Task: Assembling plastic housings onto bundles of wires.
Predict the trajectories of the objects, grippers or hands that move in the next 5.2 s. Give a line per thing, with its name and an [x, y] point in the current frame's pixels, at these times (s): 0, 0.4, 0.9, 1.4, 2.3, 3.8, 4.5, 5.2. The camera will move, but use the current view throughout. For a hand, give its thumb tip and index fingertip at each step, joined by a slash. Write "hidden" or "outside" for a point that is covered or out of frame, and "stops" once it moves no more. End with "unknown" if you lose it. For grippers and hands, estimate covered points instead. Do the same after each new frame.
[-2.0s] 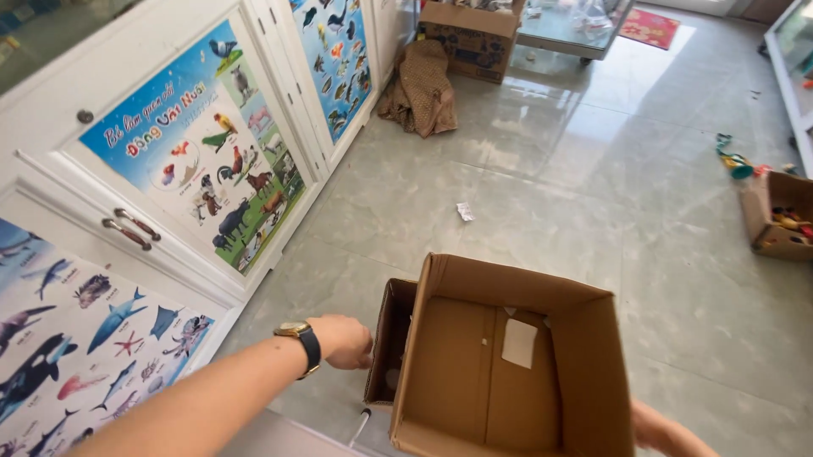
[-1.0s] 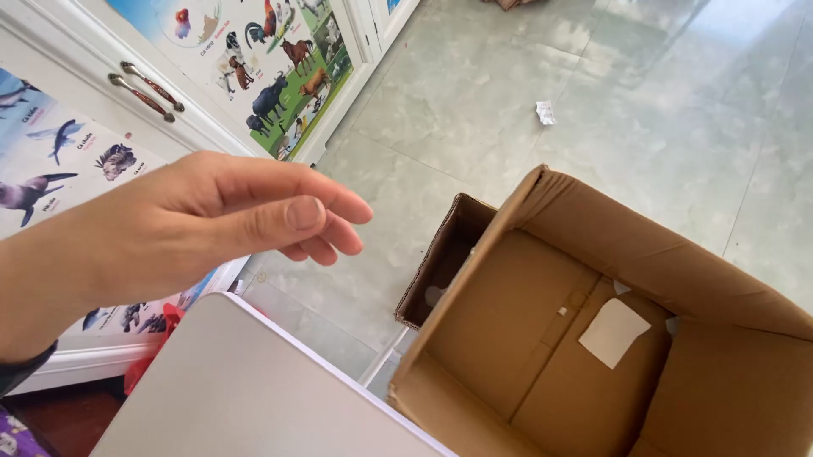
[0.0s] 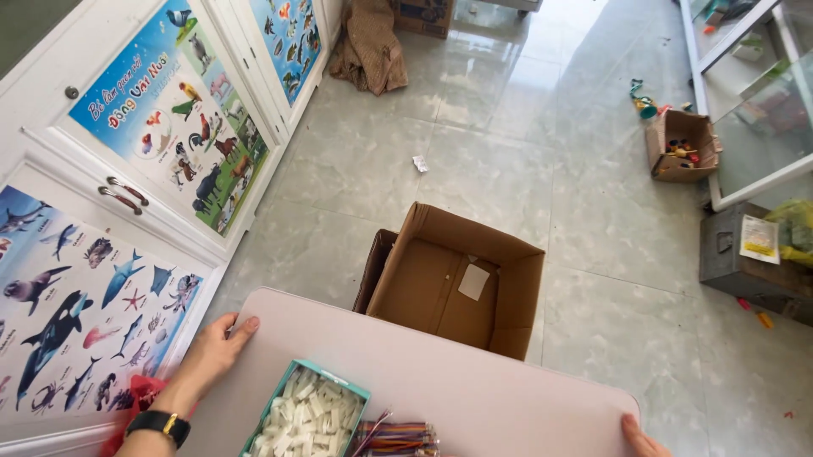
small pale pink table: [426, 413] [420, 438] outside stops
handful of white plastic housings: hidden hidden hidden [300, 425] outside hidden hidden hidden
left hand: [256, 318]/[251, 322] [265, 323]/[257, 324] [282, 413]/[281, 393] [257, 428]/[267, 406] outside outside outside outside
right hand: [622, 423]/[620, 442] [633, 398]/[619, 412] [405, 443]/[389, 426] [288, 444]/[287, 422] outside outside outside outside

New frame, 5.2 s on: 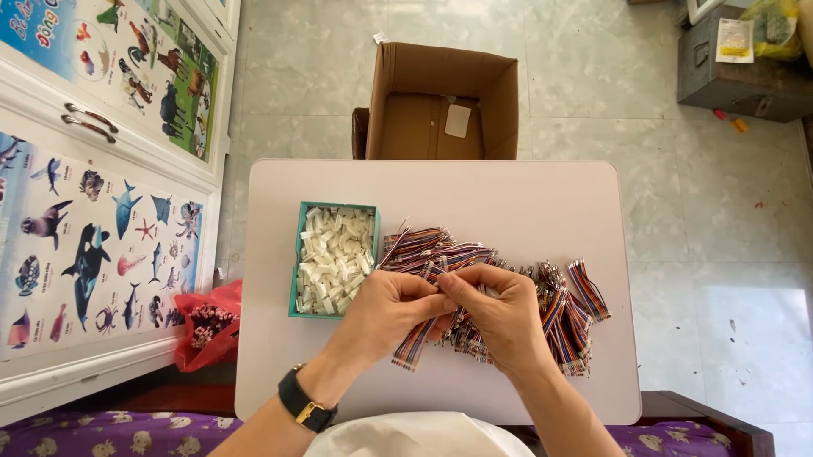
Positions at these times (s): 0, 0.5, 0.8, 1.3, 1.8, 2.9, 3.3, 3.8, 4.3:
handful of white plastic housings: hidden [481, 335] [477, 341] [490, 356] [494, 356] [472, 325] [469, 323] [474, 337] [467, 329]
multicolored ribbon wire bundle: [420, 328] [412, 331] [415, 339] [408, 341] [391, 347] [382, 348] [382, 347] [390, 341] [399, 336]
small white plastic housing: hidden hidden [449, 296] [452, 331] [445, 333] [436, 333] stops
left hand: [449, 305]/[448, 323] [431, 314]/[437, 324] [434, 329]/[445, 335] [435, 334]/[445, 344] [426, 338]/[424, 351] [422, 343]/[417, 354] [422, 340]/[416, 353] [424, 344]/[417, 355] [426, 338]/[420, 349]
right hand: [448, 277]/[440, 282] [462, 302]/[443, 288] [454, 307]/[442, 297] [454, 327]/[447, 321] [457, 327]/[443, 321] [443, 335]/[438, 323] [443, 332]/[437, 322] [444, 327]/[437, 324] [437, 329]/[434, 322]

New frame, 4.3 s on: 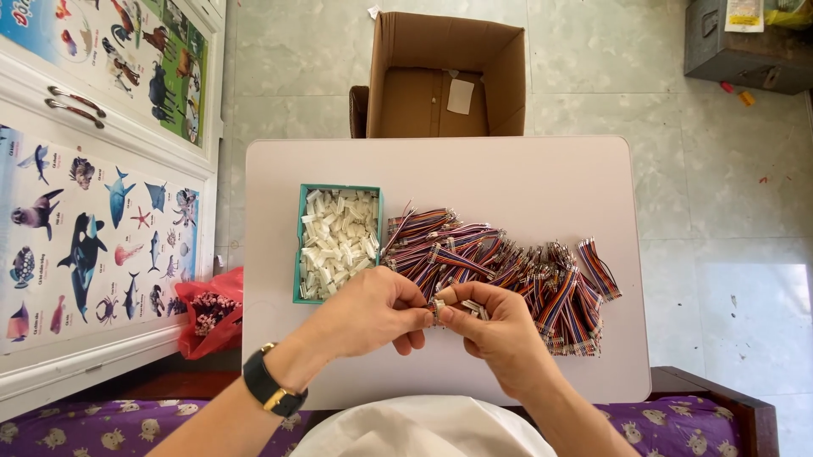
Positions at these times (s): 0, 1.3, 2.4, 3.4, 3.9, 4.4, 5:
handful of white plastic housings: [474, 310] [487, 340] [489, 340] [476, 356] [510, 340] [475, 336] [488, 322]
multicolored ribbon wire bundle: [404, 317] [416, 300] [422, 305] [413, 320] [377, 345] stops
multicolored ribbon wire bundle: hidden hidden hidden hidden hidden [466, 259] [431, 258]
small white plastic housing: [438, 310] [447, 301] [448, 300] [436, 317] [404, 343] stops
left hand: [433, 319]/[426, 331] [429, 314]/[422, 315] [429, 321]/[425, 323] [424, 338]/[421, 336] [398, 354]/[394, 339] [442, 272]/[445, 265] [438, 270]/[449, 270]
right hand: [443, 310]/[440, 303] [451, 301]/[445, 297] [456, 296]/[447, 293] [443, 315]/[438, 314] [492, 292]/[473, 301] [459, 286]/[443, 291] [435, 306]/[433, 317]

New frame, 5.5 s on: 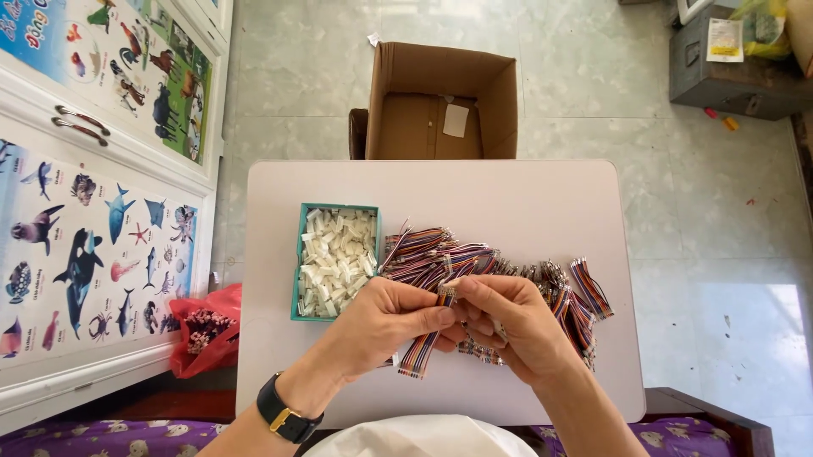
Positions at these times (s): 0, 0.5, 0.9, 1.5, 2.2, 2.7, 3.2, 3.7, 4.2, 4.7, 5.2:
handful of white plastic housings: [497, 326] [486, 330] [478, 332] [486, 349] [498, 353] [495, 350] [476, 322] [475, 320] [477, 316] [467, 322] [462, 326]
multicolored ribbon wire bundle: [426, 336] [423, 334] [411, 335] [412, 338] [385, 351] [385, 349] [385, 349] [390, 346] [399, 326] stops
small white plastic housing: hidden hidden hidden [449, 310] [445, 335] [444, 332] [438, 326] [439, 325] [441, 314] [436, 318] [431, 324]
left hand: [449, 309]/[462, 316] [444, 311]/[453, 319] [429, 301]/[442, 310] [435, 323]/[444, 328] [425, 339]/[423, 352] [426, 338]/[422, 351] [425, 337]/[421, 350] [426, 338]/[425, 347] [432, 326]/[432, 341] [422, 329]/[415, 340] [421, 333]/[418, 344]
right hand: [470, 281]/[455, 295] [452, 291]/[441, 298] [465, 282]/[439, 286] [455, 306]/[440, 309] [456, 329]/[442, 322] [455, 326]/[443, 318] [450, 321]/[440, 314] [448, 321]/[441, 315] [448, 314]/[440, 307] [436, 324]/[433, 316] [430, 330]/[426, 320]

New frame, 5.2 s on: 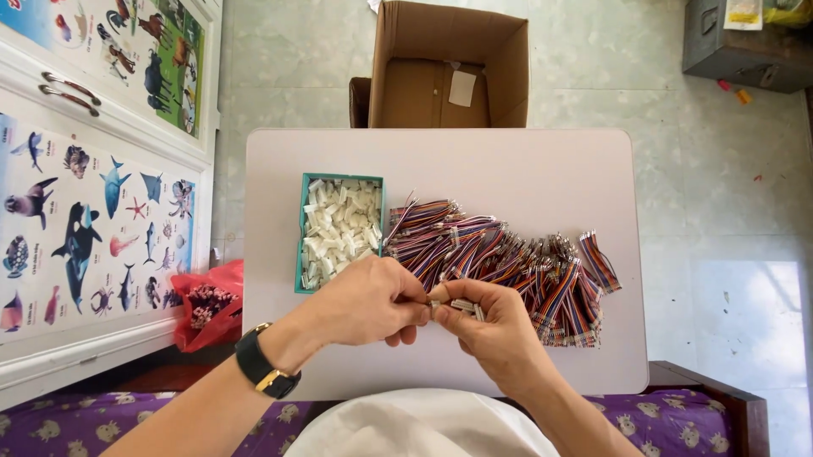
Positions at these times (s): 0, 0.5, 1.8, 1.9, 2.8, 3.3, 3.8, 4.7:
handful of white plastic housings: [466, 307] [471, 304] [505, 321] [520, 341] [524, 311] [527, 291] [520, 298] [509, 311]
multicolored ribbon wire bundle: [406, 308] [414, 302] hidden hidden [353, 333] stops
multicolored ribbon wire bundle: hidden hidden [482, 268] [489, 290] [454, 321] [456, 315] [454, 323] [436, 311]
left hand: [424, 314]/[421, 325] [428, 300]/[426, 317] [462, 290]/[460, 278] [464, 289]/[463, 295] [493, 305]/[499, 310] [479, 302]/[484, 298] [475, 307]/[484, 305] [461, 287]/[473, 290]
right hand: [433, 310]/[429, 301] [440, 306]/[436, 300] [489, 292]/[484, 303] [498, 310]/[494, 321] [492, 276]/[479, 277] [491, 281]/[485, 278] [498, 277]/[475, 278] [513, 276]/[467, 263]

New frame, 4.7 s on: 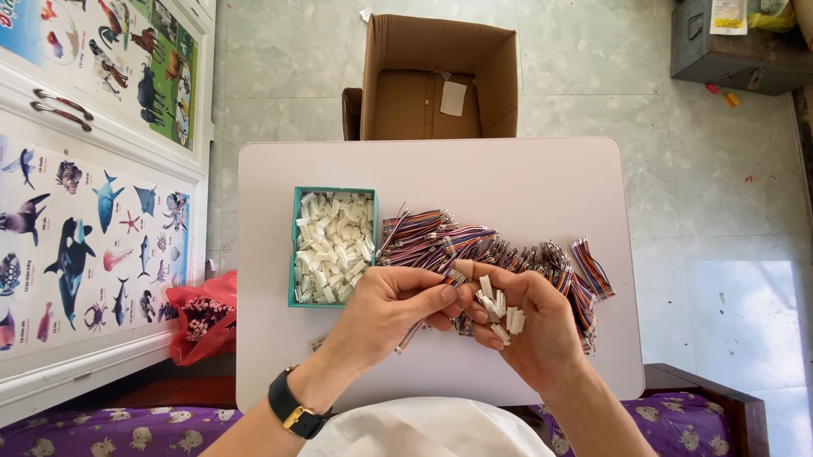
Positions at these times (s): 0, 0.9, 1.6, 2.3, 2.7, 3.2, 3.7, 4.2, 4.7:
handful of white plastic housings: [499, 312] [492, 334] [482, 297] [505, 294] [506, 297] [503, 297] [495, 274] stops
multicolored ribbon wire bundle: [427, 314] [421, 326] [430, 283] [405, 290] [404, 292] stops
left hand: [451, 289]/[463, 292] [444, 311]/[456, 314] [462, 267]/[470, 273] [448, 282]/[445, 293] [445, 284]/[444, 295] [446, 283]/[443, 294] [442, 282]/[439, 295] stops
right hand: [503, 278]/[458, 266] [468, 289]/[460, 306] [481, 256]/[450, 262] [475, 265]/[463, 261] [475, 267]/[465, 263] [474, 268]/[463, 266] [473, 274]/[461, 273] [467, 276]/[456, 273] [464, 274]/[457, 273]

